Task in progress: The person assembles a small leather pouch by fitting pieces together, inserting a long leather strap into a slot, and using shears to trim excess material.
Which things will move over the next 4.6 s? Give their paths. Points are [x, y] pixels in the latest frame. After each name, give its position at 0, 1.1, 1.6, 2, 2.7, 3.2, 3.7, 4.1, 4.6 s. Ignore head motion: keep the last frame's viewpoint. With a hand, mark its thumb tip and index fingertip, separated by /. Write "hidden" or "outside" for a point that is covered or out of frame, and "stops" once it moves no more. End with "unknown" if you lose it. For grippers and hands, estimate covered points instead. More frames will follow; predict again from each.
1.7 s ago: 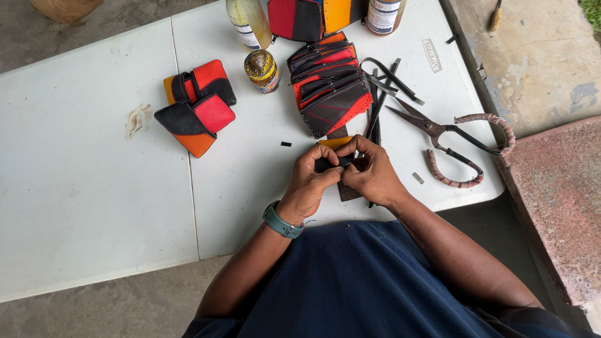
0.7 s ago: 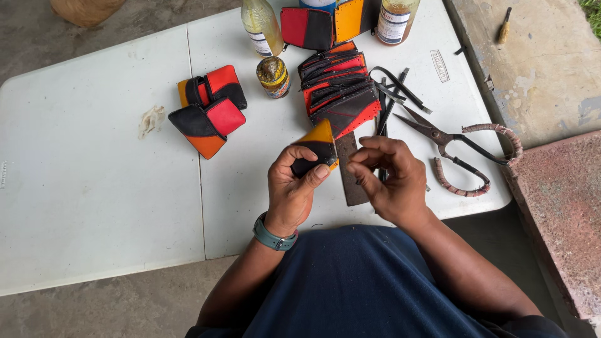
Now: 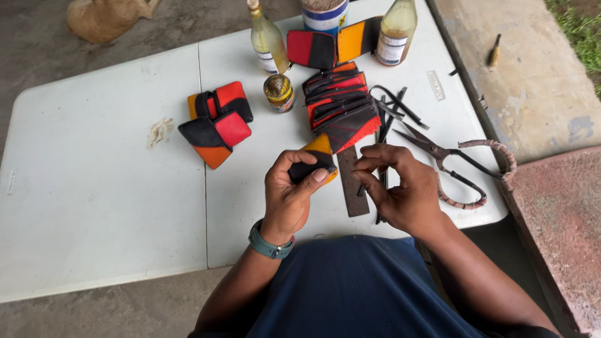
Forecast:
black and yellow leather pouch: [315, 161] [330, 171] [332, 188] [336, 188] [336, 147] [349, 160] [351, 174] [346, 182] [348, 183]
left hand: [322, 170]/[313, 159] [328, 186]/[324, 170] [337, 194]/[333, 180] [347, 193]/[343, 182] [333, 181]/[326, 152] [349, 181]/[332, 152] [350, 180]/[344, 152] [343, 162]/[344, 143] [342, 160]/[339, 153]
right hand: [355, 172]/[367, 150] [351, 190]/[348, 175] [353, 195]/[348, 188] [351, 193]/[355, 182] [383, 164]/[409, 125] [355, 178]/[363, 141] [360, 164]/[358, 143] [353, 167]/[346, 148] [357, 159]/[353, 162]

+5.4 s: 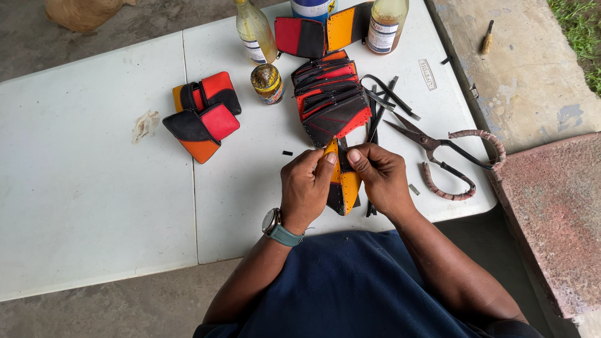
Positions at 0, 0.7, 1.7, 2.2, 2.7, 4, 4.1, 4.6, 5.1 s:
black and yellow leather pouch: [341, 180] [342, 188] [343, 204] [343, 211] [345, 195] [346, 193] [347, 193] [347, 185] [347, 180]
left hand: [334, 154]/[330, 155] [333, 156]/[330, 143] [346, 196]/[340, 198] [346, 205]/[342, 206] [344, 196]/[330, 190] [342, 207]/[339, 173] [342, 205]/[338, 173] [342, 197]/[340, 165] [339, 199]/[340, 157]
right hand: [351, 155]/[346, 162] [344, 156]/[339, 159] [353, 206]/[346, 212] [358, 207]/[373, 222] [352, 196]/[354, 200] [352, 211]/[341, 197] [352, 211]/[340, 194] [354, 201]/[343, 185] [347, 192]/[344, 177]

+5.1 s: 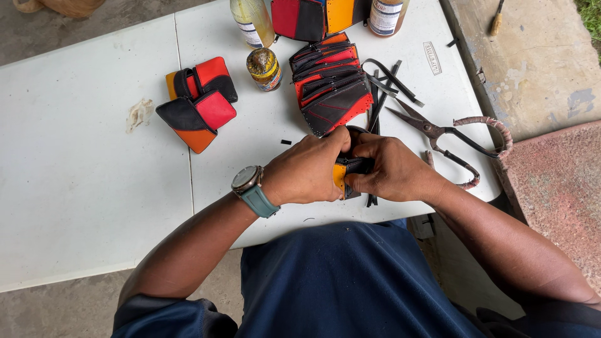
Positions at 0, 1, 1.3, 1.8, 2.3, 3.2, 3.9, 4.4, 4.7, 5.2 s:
black and yellow leather pouch: [349, 172] [330, 171] [326, 176] [325, 178] [326, 182] [319, 180] [320, 181] [310, 185] [309, 175] [302, 153]
left hand: [340, 193]/[342, 148] [318, 166]/[319, 146] [326, 179]/[324, 159] [325, 191]/[318, 180] [331, 197]/[321, 184] [320, 185]/[313, 172] [319, 181]/[314, 170] [313, 192]/[308, 179] [320, 184]/[313, 171] [322, 176]/[308, 156]
right hand: [349, 185]/[346, 169] [346, 178]/[340, 160] [342, 185]/[334, 160] [341, 194]/[333, 175] [342, 197]/[334, 176] [334, 185]/[327, 173] [331, 186]/[327, 173] [323, 189]/[315, 184] [329, 185]/[321, 179] [342, 183]/[345, 175]

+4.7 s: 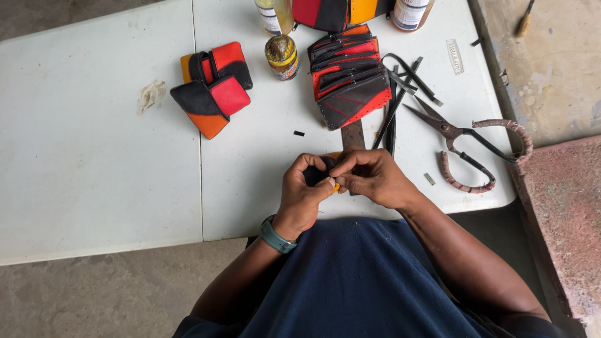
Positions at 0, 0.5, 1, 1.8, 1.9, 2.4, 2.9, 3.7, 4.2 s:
black and yellow leather pouch: [321, 171] [320, 149] [315, 151] [304, 140] [310, 143] [319, 146] [336, 165] [328, 157] [336, 162]
left hand: [332, 181]/[326, 167] [338, 173]/[325, 152] [339, 172]/[327, 149] [336, 172]/[322, 147] [337, 173]/[320, 144] [333, 169]/[319, 139] [309, 173]/[309, 145] [318, 165]/[320, 129] [331, 171]/[335, 134]
right hand: [341, 183]/[333, 176] [359, 181]/[361, 174] [354, 170]/[356, 160] [357, 154]/[355, 148] [369, 138]/[368, 131] [368, 169]/[382, 150] [394, 156]/[416, 128] [342, 192]/[359, 147] [343, 184]/[344, 153]

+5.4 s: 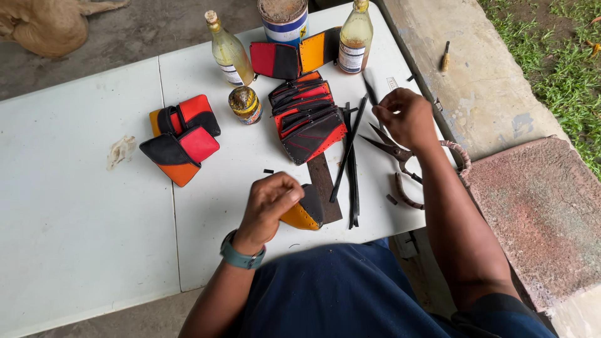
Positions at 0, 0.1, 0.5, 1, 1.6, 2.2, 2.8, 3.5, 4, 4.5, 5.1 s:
black and yellow leather pouch: [302, 208] [317, 207] [336, 201] [319, 229] [249, 282] [302, 224] [310, 228] [264, 176] [314, 136] [319, 138] [321, 136]
long black leather strap: [371, 92] [384, 80] [361, 127] [353, 161] [256, 223] [333, 168] [327, 177] [398, 162] [379, 139] [371, 132] [368, 136]
left hand: [302, 195]/[301, 196] [324, 180]/[318, 182] [352, 167]/[346, 163] [320, 189]/[322, 195] [232, 227]/[235, 231] [300, 174]/[307, 180] [309, 176]/[314, 181] [228, 135]/[246, 126] [302, 141]/[296, 125] [306, 134]/[317, 124] [318, 142]/[316, 124]
right hand: [375, 112]/[381, 111] [375, 121]/[380, 118] [354, 177]/[353, 161] [376, 137]/[378, 131] [394, 106]/[393, 106] [393, 105]/[386, 90] [334, 194]/[316, 147] [432, 203]/[434, 199] [341, 137]/[345, 127] [332, 137]/[348, 117] [330, 139]/[346, 119]

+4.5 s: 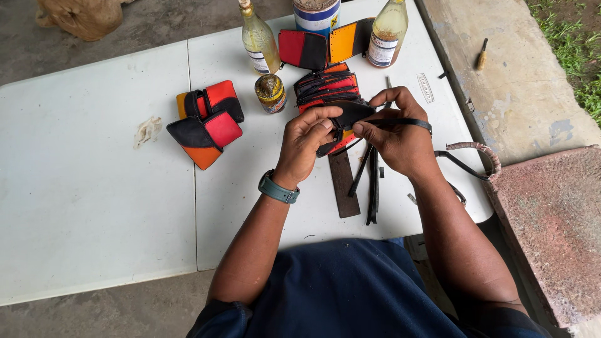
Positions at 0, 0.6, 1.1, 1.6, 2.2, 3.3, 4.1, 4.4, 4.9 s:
black and yellow leather pouch: [342, 127] [344, 125] [344, 131] [345, 134] [341, 133] [322, 138] [338, 151] [342, 147] [345, 138]
long black leather strap: [399, 122] [394, 127] [403, 125] [402, 126] [393, 133] [402, 140] [403, 153] stops
left hand: [329, 121]/[340, 112] [340, 131]/[339, 112] [337, 139]/[337, 124] [341, 138]/[333, 129] [339, 142]/[329, 128] [323, 150]/[316, 143] [311, 168]/[300, 160] [306, 173]/[303, 155] [334, 175]/[322, 129]
right hand: [355, 126]/[374, 106] [353, 128]/[371, 108] [380, 127]/[377, 123] [381, 127]/[378, 127] [364, 132]/[361, 131] [384, 140]/[380, 138] [363, 159]/[361, 156] [357, 163]/[357, 157] [354, 161]/[357, 151]

